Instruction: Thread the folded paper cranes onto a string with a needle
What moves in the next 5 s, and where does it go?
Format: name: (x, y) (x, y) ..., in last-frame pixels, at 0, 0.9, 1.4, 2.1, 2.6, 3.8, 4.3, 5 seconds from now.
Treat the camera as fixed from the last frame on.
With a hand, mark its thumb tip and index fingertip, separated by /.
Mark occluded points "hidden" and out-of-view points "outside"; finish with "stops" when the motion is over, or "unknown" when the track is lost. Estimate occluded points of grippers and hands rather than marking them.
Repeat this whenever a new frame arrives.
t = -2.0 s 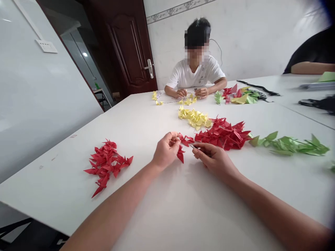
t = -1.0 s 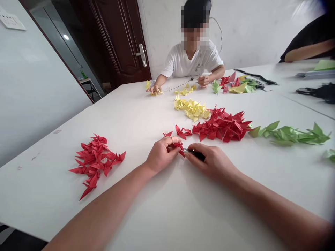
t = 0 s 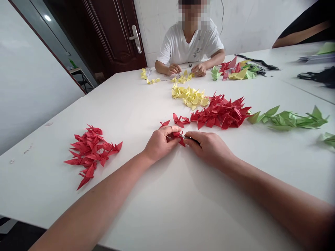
small black thread snips: (192, 139) (186, 142) (185, 143) (186, 141) (186, 141) (188, 144) (188, 146) (193, 143)
red paper crane: (177, 136) (166, 132) (169, 122) (172, 121) (171, 121) (171, 124) (173, 127) (169, 131)
left hand: (180, 138)/(183, 131) (174, 130)/(176, 124) (173, 122)/(171, 109) (178, 114)/(174, 112) (177, 115)/(174, 114) (174, 118)/(176, 117) (176, 115)/(177, 117) (168, 113)/(171, 112)
right hand: (187, 139)/(187, 145) (181, 147)/(179, 145) (180, 149)/(179, 145) (180, 147)/(180, 144) (182, 147)/(182, 146) (182, 147)/(178, 144) (183, 147)/(178, 144) (184, 145)/(183, 140)

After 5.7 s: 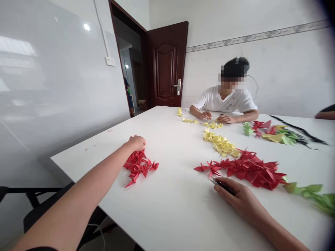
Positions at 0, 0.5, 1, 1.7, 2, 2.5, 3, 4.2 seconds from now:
small black thread snips: (222, 185) (223, 181) (228, 180) (226, 181) (227, 181) (229, 177) (227, 176) (221, 185)
red paper crane: hidden (143, 145) (192, 176) (206, 187) (208, 191) (213, 191) (212, 182) (205, 175)
left hand: (143, 148)/(146, 147) (142, 143)/(145, 145) (192, 171)/(197, 169) (205, 182)/(207, 174) (200, 189)/(209, 182) (210, 196)/(217, 193) (212, 186)/(213, 183) (209, 179)/(210, 174)
right hand: (216, 186)/(213, 181) (218, 183)/(213, 179) (220, 179)/(217, 180) (219, 180)/(216, 179) (219, 179)/(217, 179) (222, 177)/(220, 179) (220, 175)/(219, 177) (216, 183)/(211, 183)

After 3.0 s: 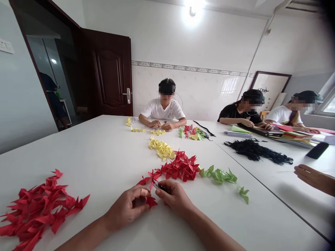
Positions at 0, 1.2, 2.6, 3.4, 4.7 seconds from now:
small black thread snips: (163, 188) (159, 199) (160, 196) (157, 198) (158, 199)
red paper crane: (150, 201) (144, 194) (137, 184) (144, 193) (144, 196)
left hand: (149, 206)/(151, 201) (146, 199)/(149, 191) (137, 187)/(139, 182) (145, 195)/(150, 187) (145, 202)/(150, 192)
right hand: (156, 190)/(157, 191) (154, 200)/(150, 202) (153, 198)/(152, 199) (152, 196)/(151, 201) (152, 198)/(153, 206)

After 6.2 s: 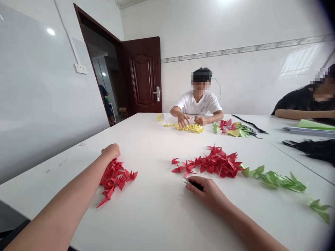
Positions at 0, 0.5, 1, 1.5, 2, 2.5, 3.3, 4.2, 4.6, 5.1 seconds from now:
small black thread snips: (194, 183) (203, 172) (198, 174) (196, 182) (195, 182) (197, 181) (196, 186) stops
red paper crane: hidden (184, 169) (184, 174) (182, 175) (183, 173) (176, 168) (168, 161) (171, 162) stops
right hand: (188, 184)/(188, 187) (199, 170)/(195, 174) (195, 174)/(193, 177) (191, 181)/(189, 185) (190, 181)/(188, 186) (191, 180)/(193, 188) (190, 184)/(187, 183) (191, 185)/(194, 193) stops

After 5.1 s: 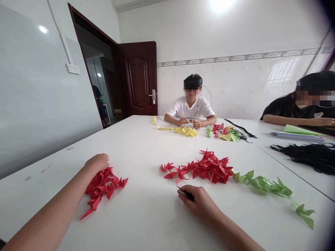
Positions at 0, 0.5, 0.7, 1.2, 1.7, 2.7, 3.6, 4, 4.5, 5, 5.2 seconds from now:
small black thread snips: (186, 195) (186, 194) (186, 193) (231, 173) (229, 174) (211, 178) (192, 191) (202, 184) (214, 188) (228, 193) (195, 188)
red paper crane: hidden hidden (124, 150) (176, 184) (177, 187) (176, 186) (178, 188) (178, 187) (176, 187) (174, 187) (176, 185)
left hand: (110, 163)/(108, 161) (113, 158)/(113, 159) (130, 153)/(129, 154) (182, 189)/(182, 181) (182, 192)/(182, 183) (183, 190)/(181, 178) (181, 192)/(185, 182) (181, 192)/(184, 186) (183, 194)/(182, 186) (182, 193)/(181, 181) (181, 191)/(181, 179)
right hand: (182, 194)/(185, 202) (184, 195)/(187, 202) (183, 194)/(182, 199) (219, 166)/(217, 163) (220, 167)/(220, 159) (204, 174)/(202, 168) (186, 190)/(181, 193) (190, 183)/(189, 183) unknown

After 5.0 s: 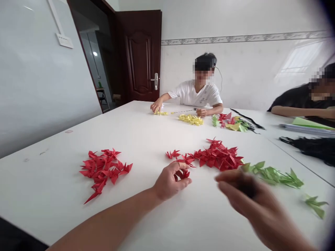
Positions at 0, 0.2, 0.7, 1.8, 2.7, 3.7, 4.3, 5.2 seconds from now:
small black thread snips: (247, 184) (209, 176) (203, 186) (203, 185) (203, 192) (215, 182) (217, 177) (206, 183)
red paper crane: (183, 174) (186, 172) (187, 175) (170, 153) (172, 156) stops
red paper crane: hidden hidden hidden hidden hidden (204, 185) (200, 175) (194, 174)
left hand: (193, 180)/(192, 169) (192, 179)/(191, 167) (194, 180)/(194, 168) (173, 157)/(173, 149) (126, 148)/(130, 144) (202, 179)/(208, 168) (207, 180)/(206, 173) (197, 177)/(201, 172)
right hand: (218, 195)/(215, 185) (199, 177)/(196, 173) (200, 184)/(194, 186) (199, 185)/(195, 190) (197, 194)/(193, 190) (205, 179)/(200, 179) (207, 176)/(203, 173) (202, 182)/(198, 187)

